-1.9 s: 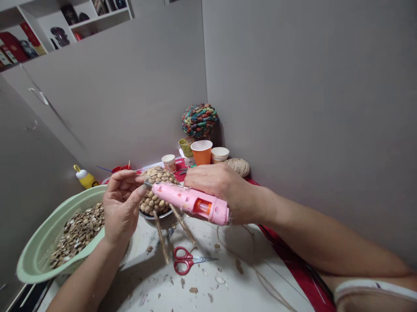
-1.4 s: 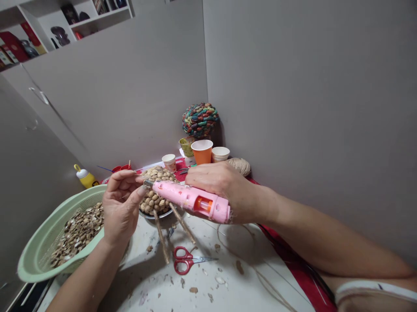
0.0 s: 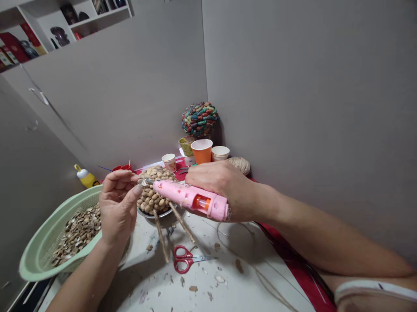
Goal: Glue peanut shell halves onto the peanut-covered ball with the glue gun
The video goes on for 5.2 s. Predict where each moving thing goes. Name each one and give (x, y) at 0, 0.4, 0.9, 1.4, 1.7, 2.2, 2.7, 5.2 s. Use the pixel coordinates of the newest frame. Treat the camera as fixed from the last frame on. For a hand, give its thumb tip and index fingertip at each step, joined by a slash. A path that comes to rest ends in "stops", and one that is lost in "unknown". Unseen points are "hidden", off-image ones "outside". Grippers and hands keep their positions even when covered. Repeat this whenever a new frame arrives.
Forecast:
peanut shell half: (141, 182) (140, 180) (143, 181) (143, 181) (145, 181) (143, 180) (143, 180) (166, 197)
left hand: (142, 187)/(127, 176) (143, 186)/(127, 175) (144, 186)/(132, 175) (144, 187)/(130, 175) (146, 186)/(132, 175) (144, 185)/(128, 174) (143, 183)/(126, 174) (166, 200)/(163, 195)

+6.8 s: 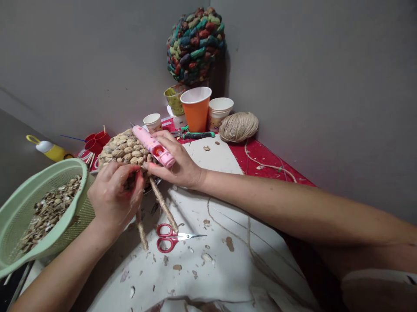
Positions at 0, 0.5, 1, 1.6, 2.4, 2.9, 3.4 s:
pink hot glue gun: (153, 146) (156, 148) (153, 151) (153, 153) (154, 155) (155, 154) (174, 116)
peanut-covered ball with stick legs: (128, 154) (124, 155) (123, 155) (124, 162) (127, 162) (126, 162) (123, 168)
left hand: (138, 174)/(140, 172) (138, 175)/(139, 172) (139, 175)/(141, 174) (130, 174)/(108, 147) (136, 172)/(118, 144) (123, 172)/(104, 146) (17, 179)/outside
right hand: (146, 164)/(149, 151) (148, 163)/(152, 155) (145, 169)/(150, 157) (144, 171)/(150, 158) (146, 171)/(152, 160) (147, 167)/(153, 160) (150, 127)/(156, 128)

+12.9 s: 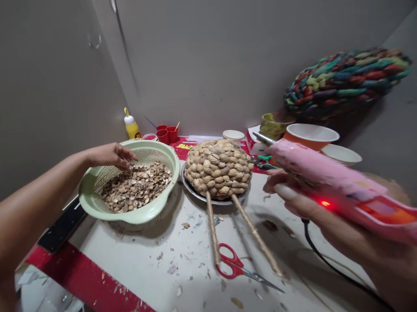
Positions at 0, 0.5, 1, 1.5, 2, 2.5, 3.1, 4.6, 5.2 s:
pink hot glue gun: (336, 184) (330, 183) (324, 182) (317, 183) (319, 184) (322, 184) (357, 188) hidden hidden
peanut shell half: hidden hidden hidden hidden hidden hidden (153, 161) (291, 185) (246, 158)
left hand: (129, 169)/(136, 164) (132, 168)/(134, 164) (141, 186)/(150, 185) (120, 155)/(121, 158) (124, 141)/(114, 158) (154, 180)/(156, 180) (158, 163)/(155, 162) (320, 193)/(275, 164) (255, 156)/(237, 136)

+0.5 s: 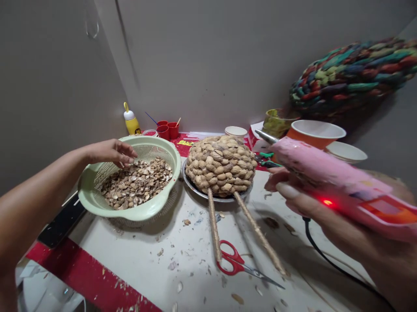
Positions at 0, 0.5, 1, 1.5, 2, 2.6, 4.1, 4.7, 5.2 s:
pink hot glue gun: (342, 181) (335, 180) (327, 181) (330, 182) (333, 182) (373, 187) hidden hidden hidden
peanut shell half: hidden hidden hidden hidden hidden (154, 157) (304, 183) (255, 154) (295, 172)
left hand: (132, 165)/(135, 160) (142, 182)/(151, 182) (121, 152)/(121, 155) (125, 137)/(114, 155) (155, 177)/(157, 177) (160, 160)/(156, 158) (339, 192)/(287, 160) (265, 152)/(246, 130) (331, 181)/(270, 148)

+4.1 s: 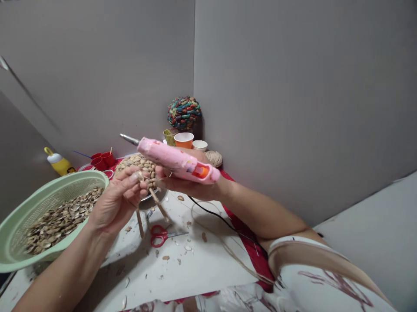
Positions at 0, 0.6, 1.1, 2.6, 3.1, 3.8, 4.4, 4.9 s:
pink hot glue gun: (176, 160) (187, 130) (188, 128) (180, 163) (184, 154) (173, 178) (156, 216) (251, 177)
peanut shell half: (140, 176) (127, 169) (131, 173) (120, 170) (126, 179) (147, 186) (141, 184) (136, 182)
left hand: (142, 175)/(137, 168) (127, 167)/(121, 159) (131, 173)/(127, 165) (122, 173)/(115, 165) (126, 181)/(122, 169) (149, 187)/(143, 197) (150, 192)/(143, 192) (142, 179)/(138, 190)
right hand: (157, 183)/(166, 179) (179, 148)/(185, 144) (171, 151)/(175, 145) (155, 182)/(162, 183) (154, 182)/(157, 184) (156, 190)/(160, 186) (154, 215)/(145, 204) (180, 197)/(164, 185)

